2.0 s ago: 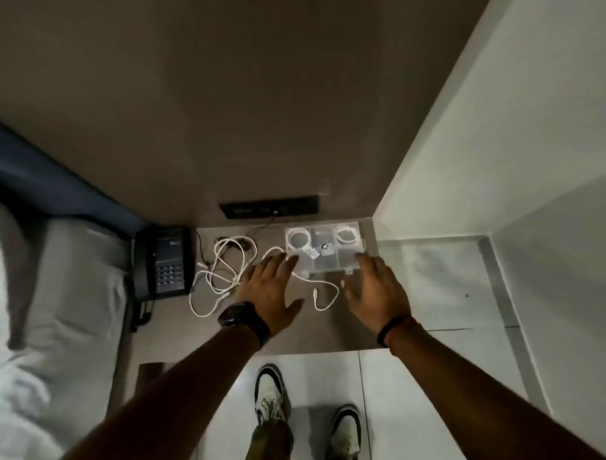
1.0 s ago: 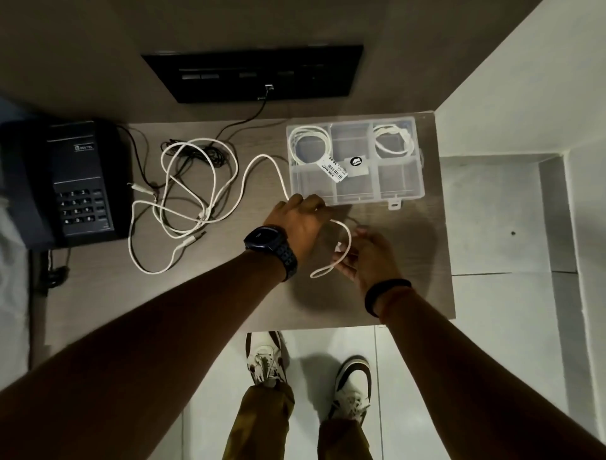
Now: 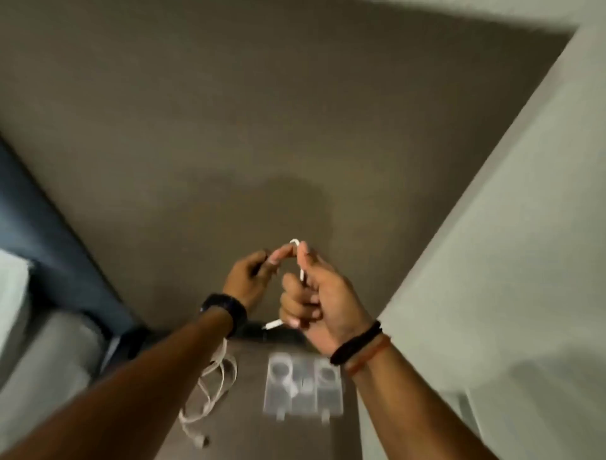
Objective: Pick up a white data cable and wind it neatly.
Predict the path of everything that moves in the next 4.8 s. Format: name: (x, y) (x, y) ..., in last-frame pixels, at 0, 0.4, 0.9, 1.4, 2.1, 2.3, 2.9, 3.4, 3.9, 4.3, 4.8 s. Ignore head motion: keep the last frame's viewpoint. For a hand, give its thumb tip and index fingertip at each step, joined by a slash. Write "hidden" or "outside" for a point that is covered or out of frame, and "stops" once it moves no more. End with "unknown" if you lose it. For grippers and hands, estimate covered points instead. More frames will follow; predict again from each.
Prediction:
white data cable: (221, 365) outside hidden hidden hidden hidden hidden hidden hidden hidden hidden
left hand: (275, 258)/(282, 268) outside unknown

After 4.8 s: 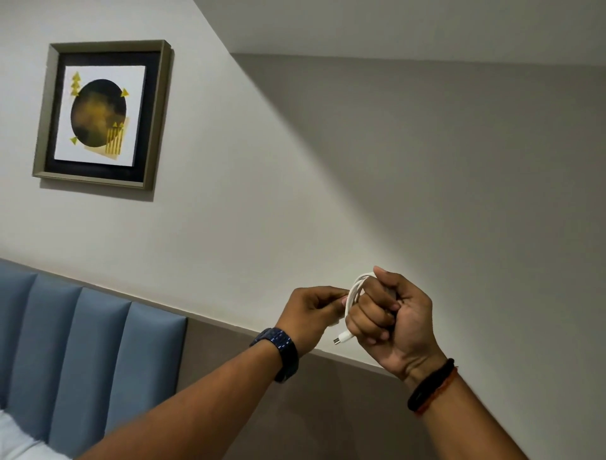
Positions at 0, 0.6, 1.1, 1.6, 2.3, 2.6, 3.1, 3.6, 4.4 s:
white data cable: (356, 289) (358, 294) (358, 294) (356, 312) (346, 322) (345, 317) (344, 313) (347, 325) (330, 329)
left hand: (349, 298)/(361, 298) (350, 307)/(365, 302) (354, 307)/(361, 304) (342, 301)/(348, 298) (331, 307)/(316, 295) (327, 302)/(310, 293) (325, 297)/(319, 297) (327, 336)/(326, 317) (299, 314)/(308, 309)
right hand: (374, 271)/(395, 308) (374, 276)/(396, 311) (368, 285)/(384, 320) (365, 298)/(360, 319) (351, 315)/(352, 329) (354, 317)/(349, 324) (352, 319)/(347, 314) (355, 327)/(351, 323) (343, 328)/(335, 326)

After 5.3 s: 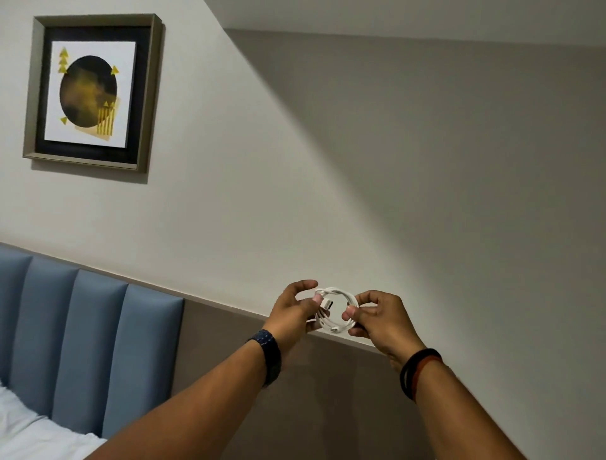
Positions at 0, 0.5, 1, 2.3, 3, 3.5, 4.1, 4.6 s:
white data cable: (335, 310) (339, 317) (333, 316) (334, 317) (335, 323) (319, 320) (316, 329) (326, 344)
left hand: (318, 297)/(320, 288) (323, 307)/(323, 300) (316, 304)/(321, 298) (320, 303)/(326, 292) (315, 319)/(324, 302) (298, 306)/(311, 295) (303, 313)/(312, 304) (312, 332)/(319, 322)
right hand: (347, 307)/(348, 306) (350, 315)/(349, 312) (337, 332)/(340, 314) (347, 316)/(347, 314) (348, 319)/(343, 311) (335, 327)/(332, 329) (338, 334)/(331, 331) (341, 341)/(338, 341)

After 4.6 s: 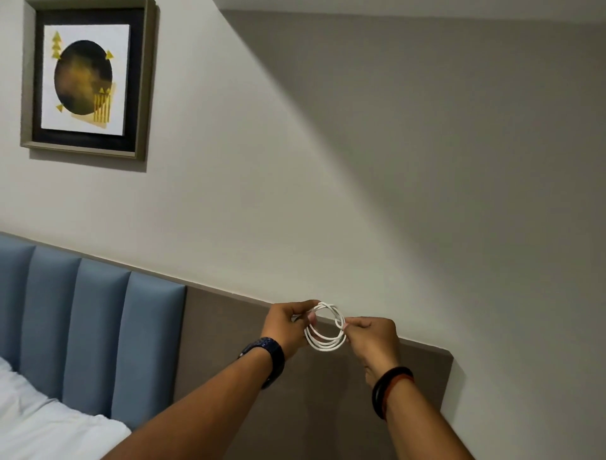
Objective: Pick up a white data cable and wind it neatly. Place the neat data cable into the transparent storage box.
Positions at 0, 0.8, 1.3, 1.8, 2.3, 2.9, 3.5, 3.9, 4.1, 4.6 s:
white data cable: (326, 327) (327, 331) (324, 329) (326, 328) (329, 352) outside outside outside outside outside
left hand: (312, 316)/(319, 306) (320, 304)/(314, 308) (306, 304)/(300, 294) (325, 313)/(316, 310) (319, 337)/(317, 335) outside outside outside outside outside
right hand: (341, 325)/(337, 325) (335, 338)/(339, 334) (331, 332)/(335, 326) (332, 331)/(335, 327) (337, 353)/(338, 346) outside outside outside outside outside

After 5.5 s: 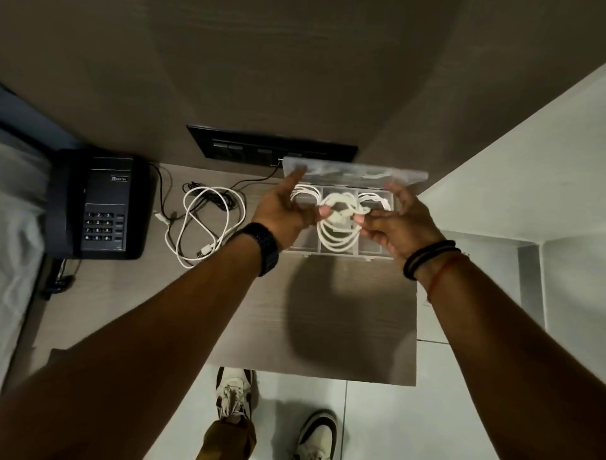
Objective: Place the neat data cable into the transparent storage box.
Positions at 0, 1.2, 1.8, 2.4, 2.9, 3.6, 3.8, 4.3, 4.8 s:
white data cable: (340, 221) (304, 231) (303, 238) (302, 251) (303, 268) stops
transparent storage box with hinged lid: (348, 213) (345, 219) (344, 221) (346, 227) (347, 248) (347, 250) (344, 249) (347, 246) (347, 238)
left hand: (329, 212)/(307, 168) (286, 228)/(288, 219) (286, 229)/(284, 226) (290, 227)/(281, 222) (294, 259)/(294, 230) (294, 272)/(294, 246) (290, 277)/(291, 251) (302, 287)/(295, 247) (199, 242)/(198, 237)
right hand: (355, 221)/(376, 183) (317, 231)/(317, 227) (325, 228)/(322, 233) (314, 243)/(319, 244) (320, 250)/(315, 258) (312, 275)/(311, 252) (336, 239)/(347, 209) (343, 228)/(350, 191) (225, 228)/(239, 233)

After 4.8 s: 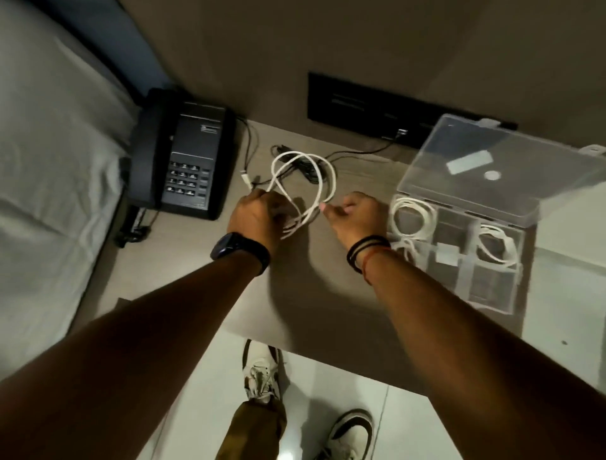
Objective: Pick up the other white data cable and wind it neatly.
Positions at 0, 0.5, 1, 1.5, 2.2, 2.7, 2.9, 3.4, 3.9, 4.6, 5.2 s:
left hand: (288, 213)/(286, 207) (299, 154)/(301, 146) unknown
right hand: (321, 202)/(333, 211) (318, 143)/(315, 155) unknown

